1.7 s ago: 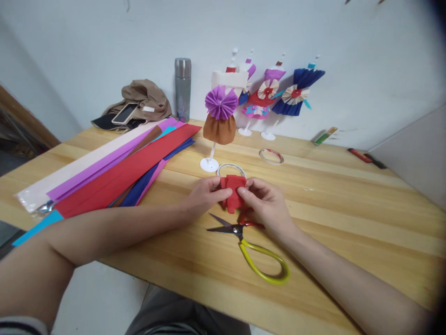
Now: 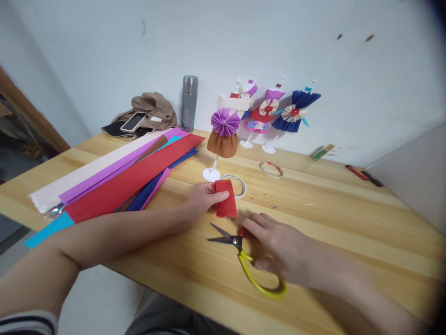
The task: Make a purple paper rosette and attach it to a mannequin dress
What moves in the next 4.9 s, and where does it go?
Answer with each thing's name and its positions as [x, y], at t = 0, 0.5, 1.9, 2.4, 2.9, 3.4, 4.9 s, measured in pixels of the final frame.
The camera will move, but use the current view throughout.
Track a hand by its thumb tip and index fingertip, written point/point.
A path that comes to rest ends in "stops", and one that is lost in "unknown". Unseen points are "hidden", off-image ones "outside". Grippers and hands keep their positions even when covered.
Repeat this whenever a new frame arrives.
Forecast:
small folded red paper: [225, 198] [216, 193] [224, 213] [216, 201] [216, 206] [216, 206] [217, 209]
scissors with yellow and red handles: [245, 249] [276, 262] [262, 193] [267, 212] [266, 215] [266, 214] [261, 214]
left hand: [235, 194]/[228, 198] [224, 189]/[222, 192] [242, 209]/[230, 214] [232, 196]/[229, 196] [233, 202]/[231, 202] [234, 203]/[230, 200] [236, 208]/[231, 206]
right hand: [261, 260]/[230, 223] [261, 236]/[257, 201] [245, 203]/[247, 184] [253, 220]/[248, 201] [251, 222]/[240, 202] [249, 222]/[239, 204] [246, 221]/[243, 208]

